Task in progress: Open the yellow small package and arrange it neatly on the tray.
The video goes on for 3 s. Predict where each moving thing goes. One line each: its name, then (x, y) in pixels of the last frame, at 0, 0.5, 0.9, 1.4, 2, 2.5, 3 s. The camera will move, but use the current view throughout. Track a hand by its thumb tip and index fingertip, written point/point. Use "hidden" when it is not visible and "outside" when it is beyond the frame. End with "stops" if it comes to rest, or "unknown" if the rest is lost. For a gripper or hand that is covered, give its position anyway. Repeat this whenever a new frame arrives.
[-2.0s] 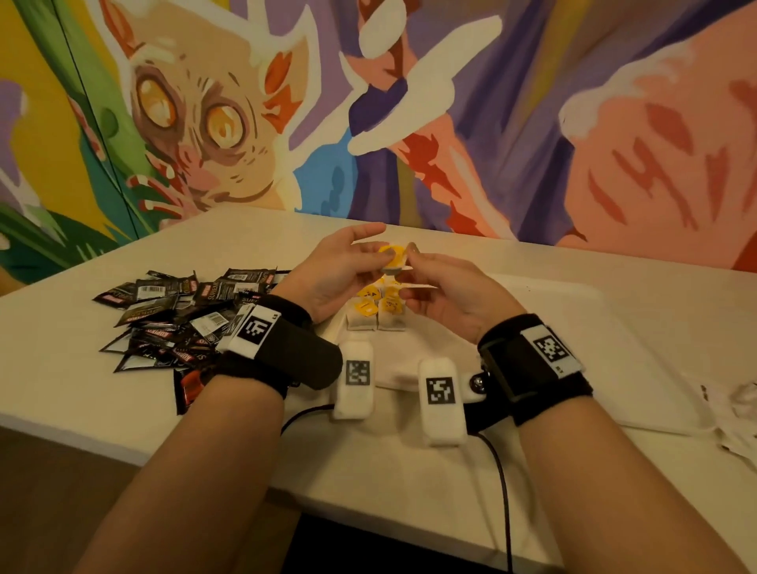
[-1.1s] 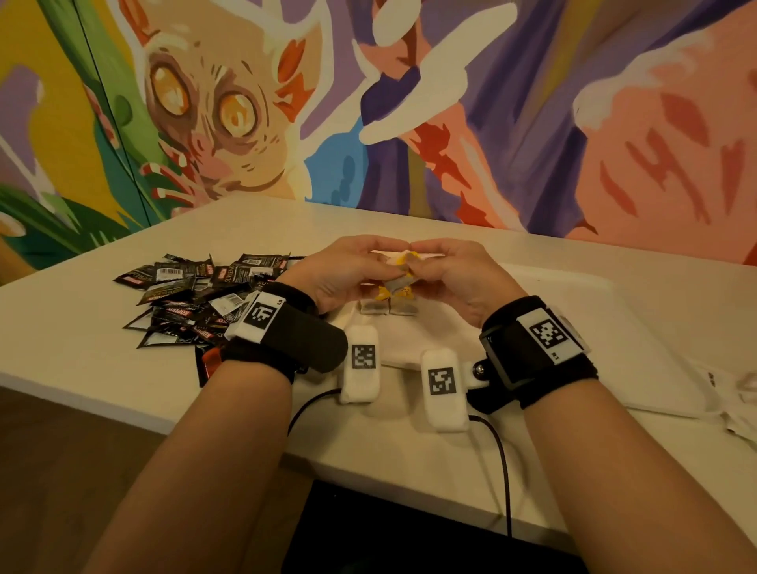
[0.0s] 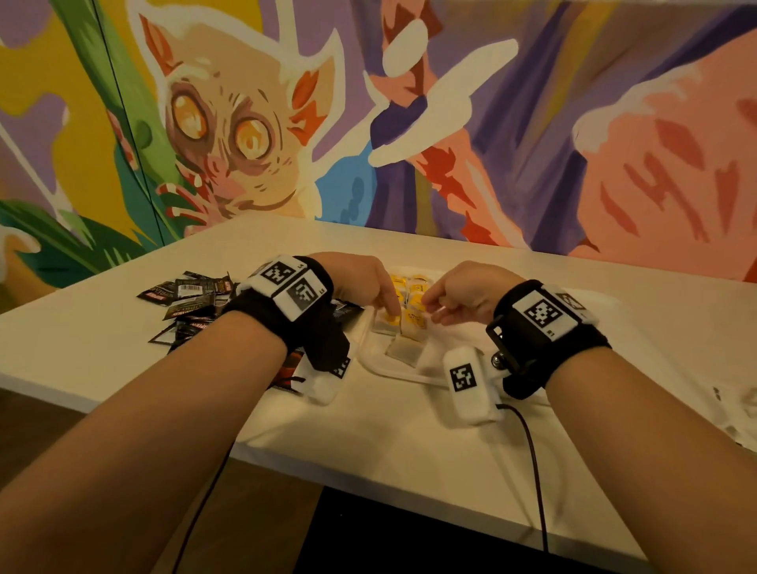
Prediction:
left hand: (367, 299)/(396, 316) (360, 299)/(389, 320) (366, 307)/(392, 328) (376, 342)/(382, 342) (356, 291)/(391, 296) (358, 288)/(392, 304) (363, 286)/(388, 288)
right hand: (439, 306)/(426, 306) (419, 317)/(410, 315) (405, 336)/(420, 339) (409, 357)/(407, 336) (443, 314)/(410, 321) (441, 311)/(410, 313) (446, 293)/(422, 288)

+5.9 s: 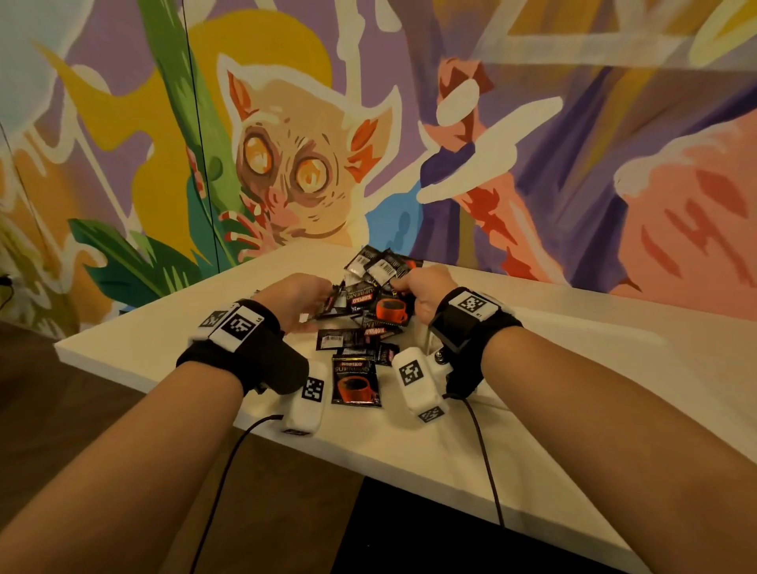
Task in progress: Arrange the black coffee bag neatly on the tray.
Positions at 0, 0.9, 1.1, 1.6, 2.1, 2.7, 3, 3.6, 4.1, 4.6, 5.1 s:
small stack of black coffee sachets: (386, 284) (446, 248) (461, 254) (449, 259) (465, 267) (466, 283) (476, 267) (464, 257) (443, 264) (443, 268) (459, 269)
black coffee sachet: hidden hidden hidden hidden hidden hidden hidden hidden (515, 299) (507, 325) (497, 318)
left hand: (332, 293)/(339, 293) (454, 220)/(466, 235) (465, 222)/(504, 235) (450, 238)/(468, 242) (482, 263)/(495, 257) (481, 260)/(493, 256) (490, 261)/(502, 254) (474, 253)/(477, 246) (446, 235)/(462, 256) (445, 247)/(463, 256) (468, 266)/(467, 262)
right hand: (389, 290)/(391, 279) (447, 245)/(457, 225) (459, 247)/(476, 246) (460, 304)/(455, 289) (465, 312)/(461, 239) (455, 319)/(455, 231) (463, 306)/(467, 225) (497, 286)/(479, 245) (526, 291)/(530, 291) (519, 325)/(511, 328) (509, 275)/(498, 277)

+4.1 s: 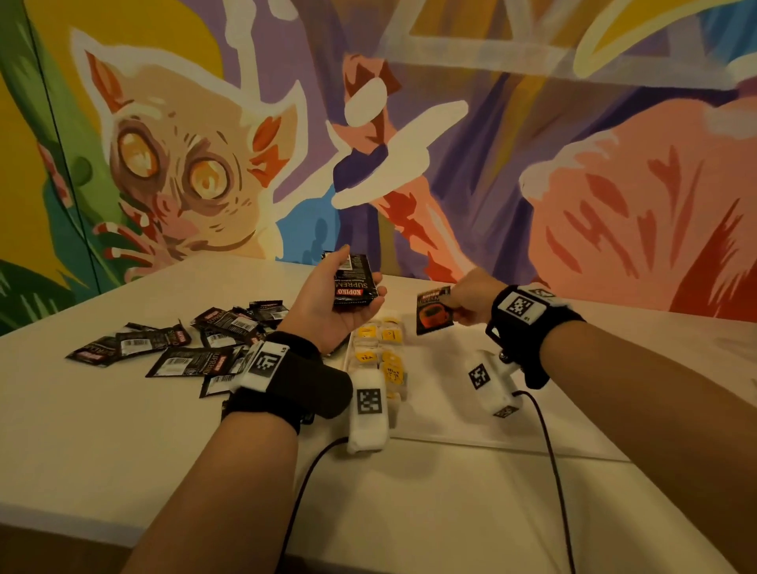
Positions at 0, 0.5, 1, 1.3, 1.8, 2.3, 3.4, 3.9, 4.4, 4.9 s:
small stack of black coffee sachets: (352, 279) (353, 283) (371, 284) (372, 284) (351, 286) (354, 287) (374, 291) (353, 286) (364, 287) hidden
black coffee sachet: (434, 310) (428, 339) (418, 332) (418, 332) (418, 332) (418, 332) (418, 332) hidden hidden hidden
black coffee sachet: hidden hidden hidden (396, 261) (453, 322) (458, 338) (448, 338) stops
black coffee sachet: hidden hidden hidden hidden hidden hidden (383, 278) (418, 325) (415, 333) (415, 333)
black coffee sachet: hidden hidden hidden hidden hidden hidden hidden (356, 287) (377, 287) (404, 273)
left hand: (352, 247)/(373, 268) (352, 259)/(373, 268) (379, 280)/(380, 275) (389, 270)/(387, 264) (363, 260)/(370, 275) (365, 259)/(372, 278) (387, 280)/(387, 278) (360, 284)/(369, 282) (382, 291)/(382, 286) (392, 292)/(384, 281)
right hand: (445, 300)/(449, 300) (441, 337)/(434, 340) (426, 285)/(417, 287) (409, 272)/(406, 262) (466, 318)/(455, 311) (459, 336)/(457, 333) (398, 292)/(397, 294) (440, 327)/(440, 321) (399, 280)/(397, 298) (412, 287)/(407, 264)

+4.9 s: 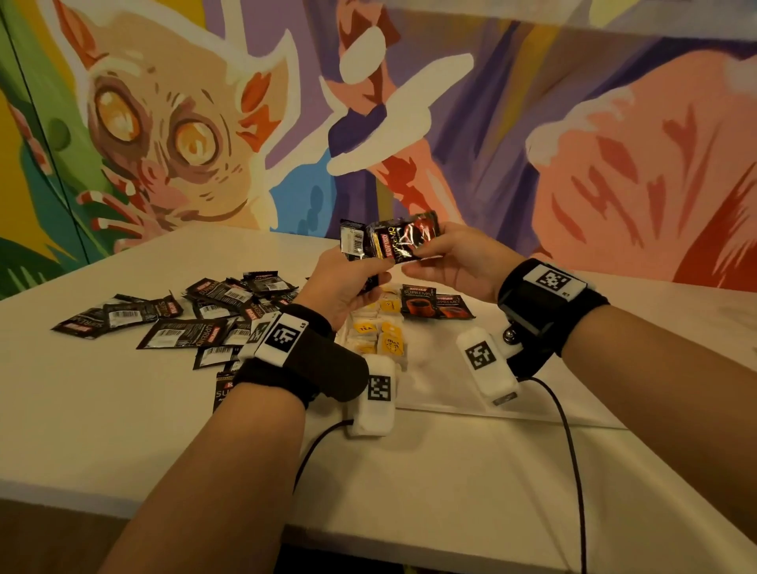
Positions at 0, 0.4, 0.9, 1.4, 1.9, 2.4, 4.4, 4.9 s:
black coffee sachet: (406, 238) (404, 253) (467, 300) (456, 308) stops
black coffee sachet: (355, 241) (341, 234) (358, 247) (378, 252) (398, 257) (431, 293) (422, 308) (422, 308)
large bunch of black coffee sachets: hidden hidden hidden hidden hidden hidden (233, 354) (250, 348)
left hand: (393, 260)/(384, 248) (379, 250)/(365, 239) (358, 242)/(365, 241) (381, 255)/(387, 252) (370, 250)/(375, 247) (371, 257)/(365, 243) unknown
right hand: (413, 255)/(408, 231) (411, 259)/(408, 260) (484, 305)/(482, 302) (455, 279)/(459, 281) (417, 258)/(410, 249) (448, 302)/(446, 298) (256, 356)/(260, 352) (244, 318)/(257, 319)

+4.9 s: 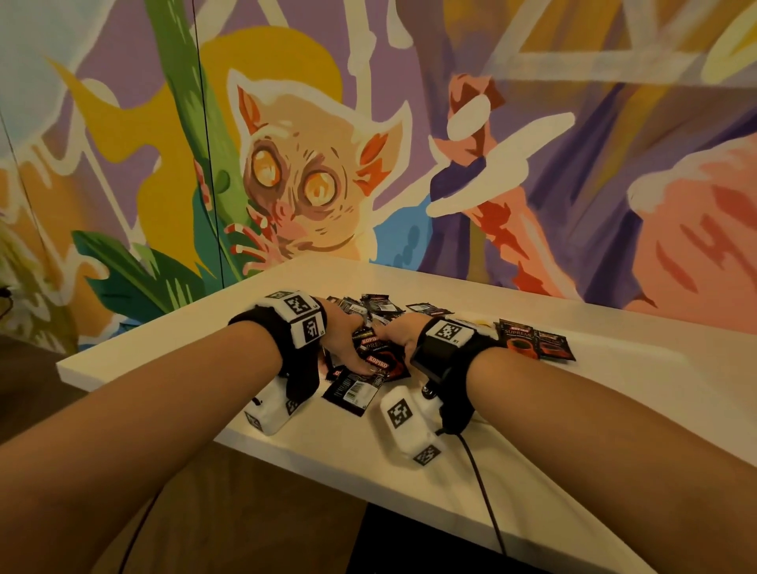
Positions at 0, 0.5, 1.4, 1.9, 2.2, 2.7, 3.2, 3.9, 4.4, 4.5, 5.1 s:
large bunch of black coffee sachets: (367, 360) (365, 342) (480, 276) (516, 284) (501, 328) (477, 297) (488, 288) (494, 278) (514, 285) stops
right hand: (366, 333)/(372, 336) (372, 337)/(369, 332) (498, 266)/(485, 261) (571, 270)/(559, 269) (547, 296)/(561, 301) (554, 285)/(545, 269) (499, 307)/(481, 296) (524, 294)/(521, 271) (536, 291)/(536, 279) (535, 292)/(539, 280) (537, 283)/(533, 276)

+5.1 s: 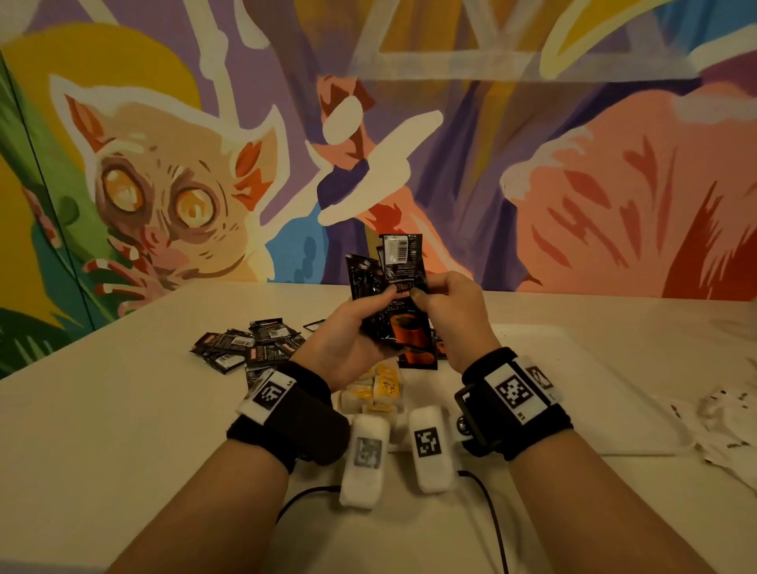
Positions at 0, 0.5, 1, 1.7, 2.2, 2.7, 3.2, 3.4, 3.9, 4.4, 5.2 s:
large bunch of black coffee sachets: (392, 290) (380, 284) (385, 287) (378, 293) (377, 285) (385, 288) (381, 290) (371, 292) (359, 298) (371, 298) (369, 298)
left hand: (396, 292)/(413, 282) (389, 312)/(394, 278) (385, 319)/(390, 290) (357, 284)/(368, 275) (378, 282)/(371, 269) (371, 275)/(382, 282) (351, 258)/(398, 271) (351, 257)/(397, 268) (355, 249)/(397, 261) (381, 268)/(399, 262) (366, 260)/(398, 260)
right hand: (413, 287)/(410, 280) (410, 290)/(403, 284) (420, 279)/(417, 279) (415, 307)/(407, 296) (403, 297)/(394, 284) (412, 297)/(404, 275) (393, 299)/(391, 268) (372, 299)/(375, 262) (356, 362)/(345, 234) (358, 347)/(356, 230) (359, 338)/(352, 233)

